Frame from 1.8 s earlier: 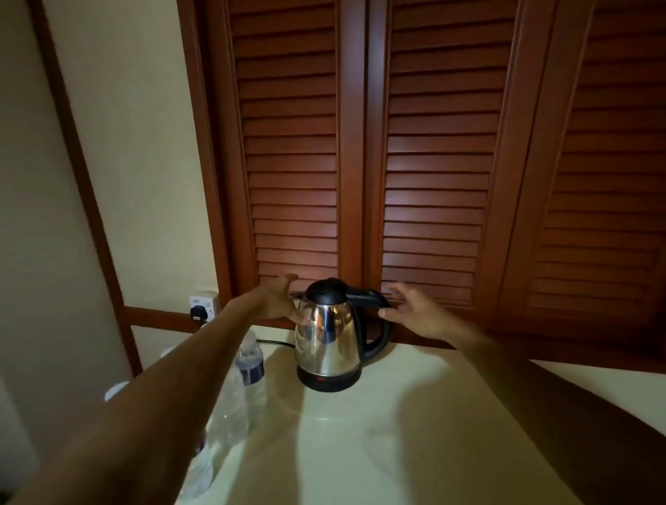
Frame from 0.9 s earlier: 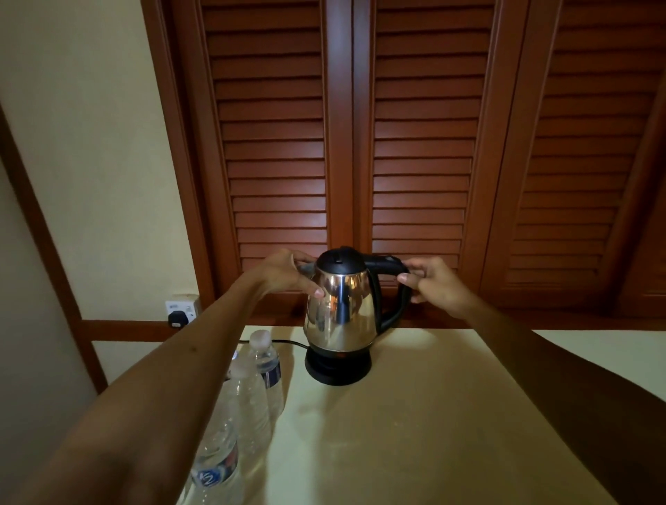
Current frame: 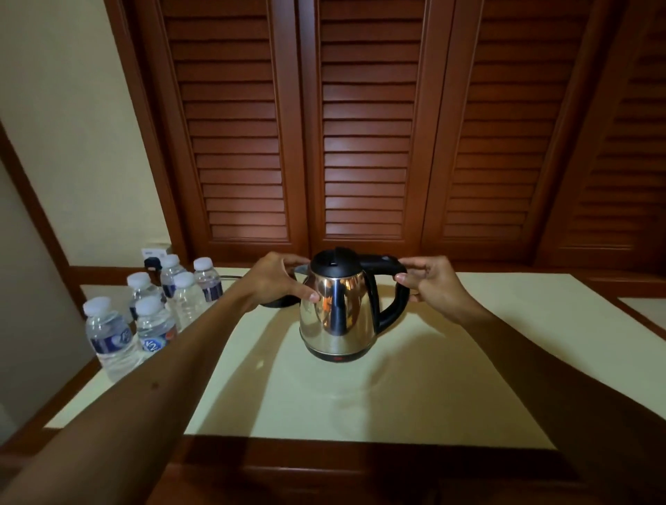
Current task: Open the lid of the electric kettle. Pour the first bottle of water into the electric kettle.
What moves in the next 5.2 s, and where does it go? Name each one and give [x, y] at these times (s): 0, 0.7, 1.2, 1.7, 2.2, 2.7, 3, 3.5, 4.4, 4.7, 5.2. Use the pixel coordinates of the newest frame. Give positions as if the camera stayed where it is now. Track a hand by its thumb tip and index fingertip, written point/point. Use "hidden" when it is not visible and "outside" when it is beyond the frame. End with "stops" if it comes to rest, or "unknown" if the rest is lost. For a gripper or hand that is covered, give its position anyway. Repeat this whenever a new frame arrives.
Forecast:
water bottle with blue and red label: [158, 338] [158, 338] [158, 338] [158, 338] [158, 338] [158, 338] [158, 338] [158, 338] [212, 340] [218, 338] [222, 339]
white bottle cap: [148, 305] [148, 305] [148, 305] [148, 305] [148, 305] [148, 305] [148, 305] [148, 305] [206, 304] [216, 303] [220, 284]
left hand: [317, 297]/[315, 265] [315, 309]/[305, 271] [316, 303]/[300, 264] [326, 306]/[303, 264] [327, 301]/[306, 260] [328, 299]/[304, 257] [310, 317]/[280, 280] [155, 372]/[144, 351] [227, 360]/[226, 335] [231, 360]/[232, 334] [233, 364]/[232, 330]
right hand: [397, 278]/[396, 260] [387, 275]/[384, 258] [333, 273]/[320, 250] [336, 271]/[331, 243] [383, 260]/[390, 242] [386, 269]/[398, 241] [393, 298]/[413, 278] [220, 337]/[225, 320] [193, 311]/[213, 311] [212, 310]/[199, 299] [221, 286]/[203, 279]

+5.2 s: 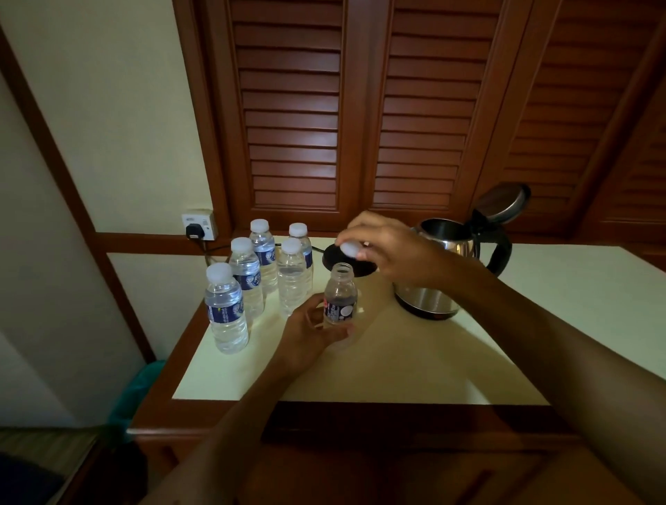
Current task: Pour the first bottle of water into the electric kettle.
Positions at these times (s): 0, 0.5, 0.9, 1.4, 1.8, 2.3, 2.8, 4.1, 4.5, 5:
water bottle with blue and red label: [339, 307] [365, 302] [378, 297] [403, 254] [406, 241] [403, 230] [401, 227] stops
white bottle cap: [352, 249] [386, 288] [410, 315] [435, 344] stops
left hand: [350, 331]/[339, 298] [378, 323]/[363, 303] [393, 310]/[376, 294] [413, 269]/[392, 252] [406, 263]/[396, 249] [406, 256]/[386, 231] [397, 250]/[384, 227] [395, 249]/[385, 226] [396, 247]/[386, 225] [396, 243]/[389, 211]
right hand: [358, 252]/[336, 243] [432, 344]/[426, 329] [499, 339]/[489, 318] stops

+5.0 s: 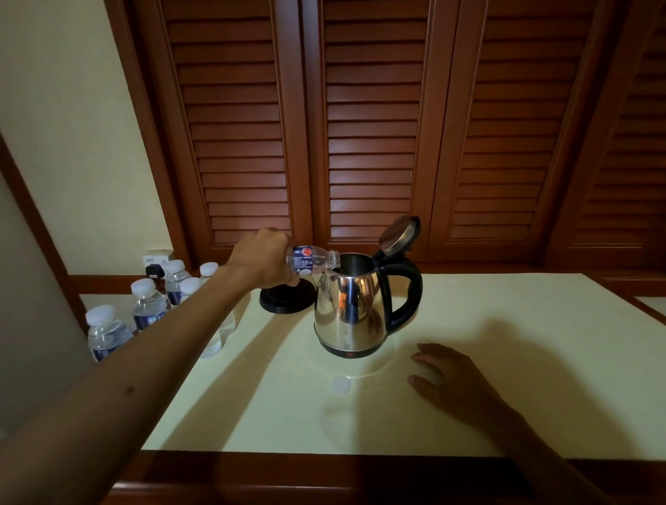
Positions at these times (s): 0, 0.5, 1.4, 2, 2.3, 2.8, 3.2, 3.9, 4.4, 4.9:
water bottle with blue and red label: [300, 260] [302, 257] [310, 249] [315, 247] [307, 251] [287, 301] [277, 338] [272, 338] [276, 338] [278, 341]
white bottle cap: [341, 384] [341, 384] [341, 384] [341, 384] [341, 384] [341, 384] [322, 357] [284, 301] hidden hidden
left hand: [295, 280]/[293, 248] [295, 278]/[295, 246] [304, 263]/[305, 231] [308, 252]/[324, 221] [305, 263]/[310, 229] [300, 320]/[283, 301] [299, 361]/[289, 332] [299, 365]/[283, 325] [303, 368]/[287, 323] [303, 372]/[288, 328]
right hand: [410, 376]/[410, 352] [411, 377]/[411, 354] [412, 377]/[410, 355] [409, 376]/[410, 353] [408, 378]/[410, 355] [385, 373]/[386, 355] [325, 391]/[325, 372] [285, 304]/[275, 291] [266, 297]/[296, 297] [269, 299]/[303, 299]

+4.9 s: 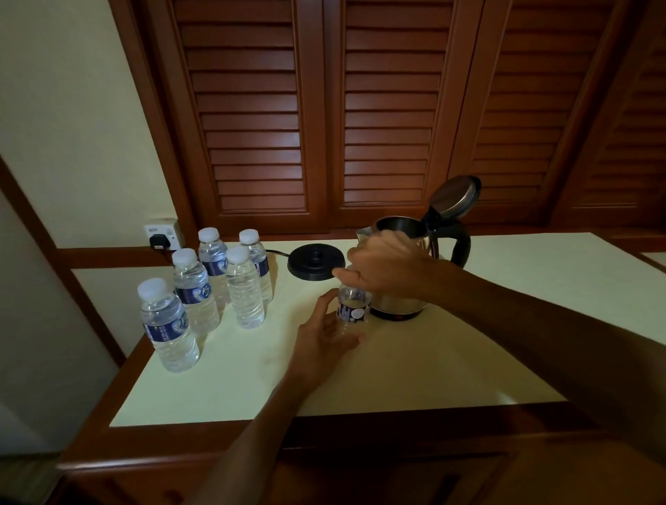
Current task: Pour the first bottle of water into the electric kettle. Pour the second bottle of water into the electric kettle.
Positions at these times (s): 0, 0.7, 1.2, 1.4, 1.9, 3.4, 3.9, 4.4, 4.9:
water bottle with blue and red label: [353, 307] [351, 307] [421, 308] [525, 304] outside [612, 215] stops
white bottle cap: hidden [353, 272] [427, 277] [534, 272] outside [626, 189] stops
left hand: [362, 337]/[344, 295] [359, 339]/[343, 294] [419, 344]/[409, 300] [465, 331]/[465, 318] [556, 268]/[553, 260] [554, 260]/[534, 248] [551, 291]/[536, 276] [408, 367]/[398, 356] [184, 359]/[150, 349]
right hand: [333, 266]/[362, 265] [352, 280]/[350, 275] [410, 300]/[409, 279] [514, 297]/[520, 277] [646, 283]/[661, 268] [607, 235]/[613, 233] [579, 281]/[576, 282] [420, 352]/[419, 339] [335, 359]/[337, 335]

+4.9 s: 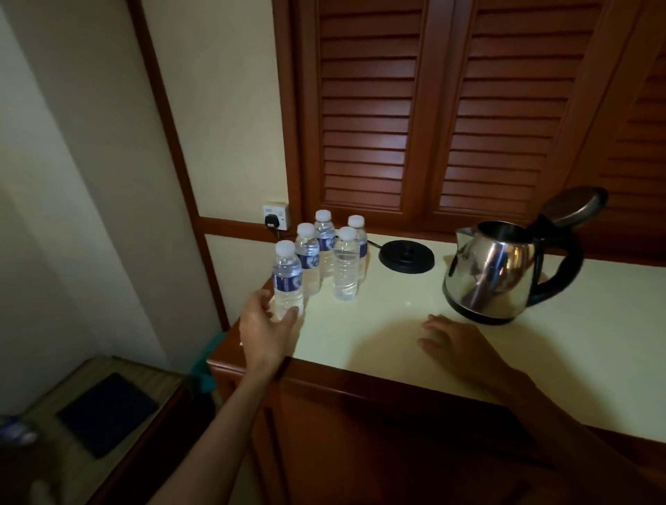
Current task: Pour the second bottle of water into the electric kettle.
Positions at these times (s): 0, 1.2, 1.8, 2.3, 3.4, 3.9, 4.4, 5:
water bottle with blue label: [288, 281] [460, 314] [459, 313] [458, 313] [441, 304] [438, 302] [460, 254] [458, 230]
white bottle cap: [285, 248] [470, 274] [471, 275] [471, 275] hidden [486, 350] stops
left hand: [297, 309]/[273, 295] [468, 339]/[464, 299] [465, 337]/[460, 289] [464, 339]/[454, 292] [454, 327]/[435, 286] [450, 325]/[436, 285] [474, 277]/[457, 234] [464, 248]/[461, 215]
right hand: [419, 340]/[421, 322] [454, 273]/[482, 281] [458, 281]/[459, 261] [476, 283]/[455, 276] [533, 356]/[528, 330] [545, 357]/[534, 330] stops

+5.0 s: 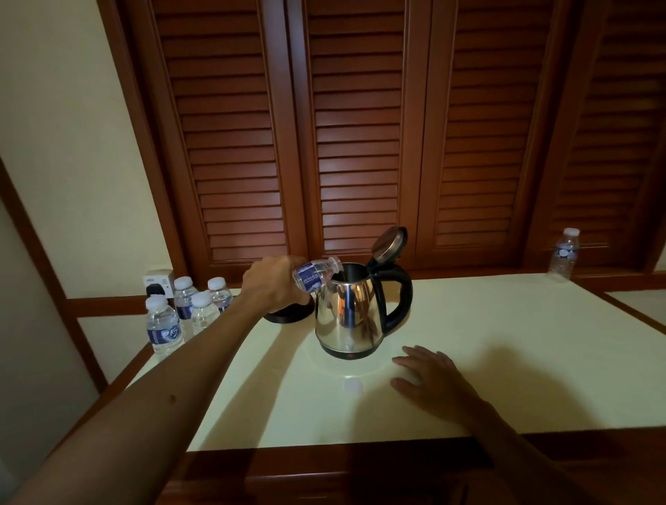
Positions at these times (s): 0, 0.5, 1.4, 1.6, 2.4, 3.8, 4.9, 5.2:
water bottle with blue label: [306, 278] [305, 275] [306, 272] [306, 271] [313, 267] [318, 259] [300, 344] [300, 344]
white bottle cap: [353, 385] [353, 385] [353, 385] [353, 385] [353, 385] [353, 385] [319, 321] [309, 301]
left hand: [308, 294]/[303, 265] [305, 292]/[303, 258] [307, 286]/[308, 256] [306, 284]/[308, 256] [308, 280]/[310, 251] [311, 266]/[327, 240] [308, 361]/[292, 324] [308, 371]/[291, 327]
right hand: [395, 378]/[393, 356] [395, 378]/[394, 357] [395, 378]/[395, 357] [397, 378]/[396, 357] [398, 376]/[398, 357] [396, 375]/[399, 361] [324, 383]/[327, 376] [297, 304]/[300, 303]

